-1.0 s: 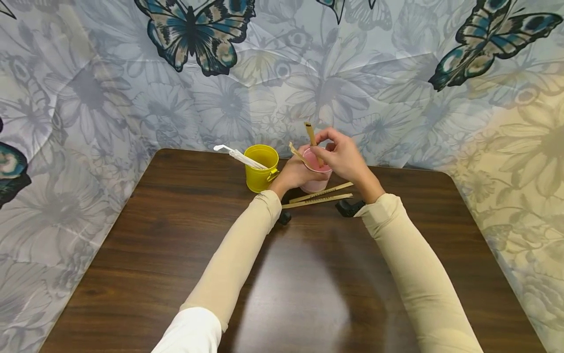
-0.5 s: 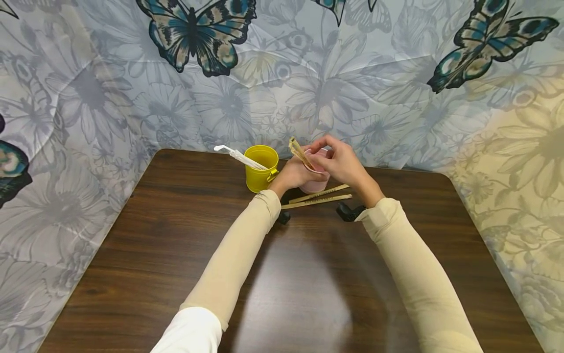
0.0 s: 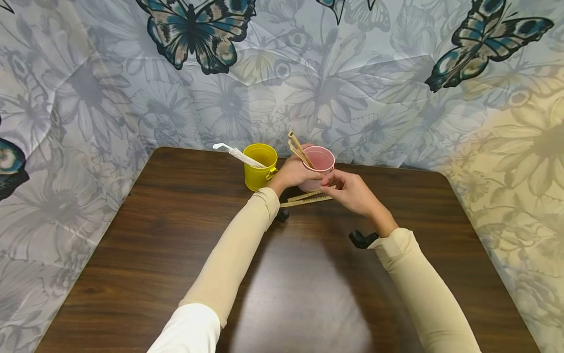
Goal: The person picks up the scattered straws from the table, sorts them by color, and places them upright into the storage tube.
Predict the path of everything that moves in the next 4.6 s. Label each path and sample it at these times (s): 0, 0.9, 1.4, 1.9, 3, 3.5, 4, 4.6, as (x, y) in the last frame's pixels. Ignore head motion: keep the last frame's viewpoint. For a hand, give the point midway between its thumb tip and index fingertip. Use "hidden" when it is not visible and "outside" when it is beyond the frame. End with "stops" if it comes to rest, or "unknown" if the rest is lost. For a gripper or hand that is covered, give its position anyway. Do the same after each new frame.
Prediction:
brown paper-wrapped straw: (314, 200) (316, 212) (323, 213) (328, 188) (305, 149) (302, 154) (303, 154) hidden
right hand: (329, 187) (323, 212) (331, 213) (337, 192) (316, 151) (319, 155) (342, 173) (335, 193)

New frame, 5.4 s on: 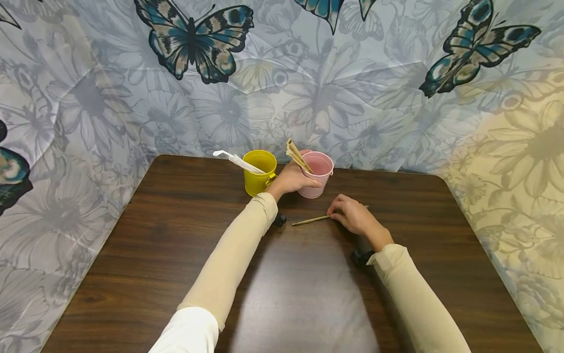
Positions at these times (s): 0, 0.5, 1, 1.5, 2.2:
brown paper-wrapped straw: (329, 217) (330, 191) (324, 147) (309, 150) (302, 159)
right hand: (337, 215) (343, 194) (336, 157) (316, 152) (319, 161)

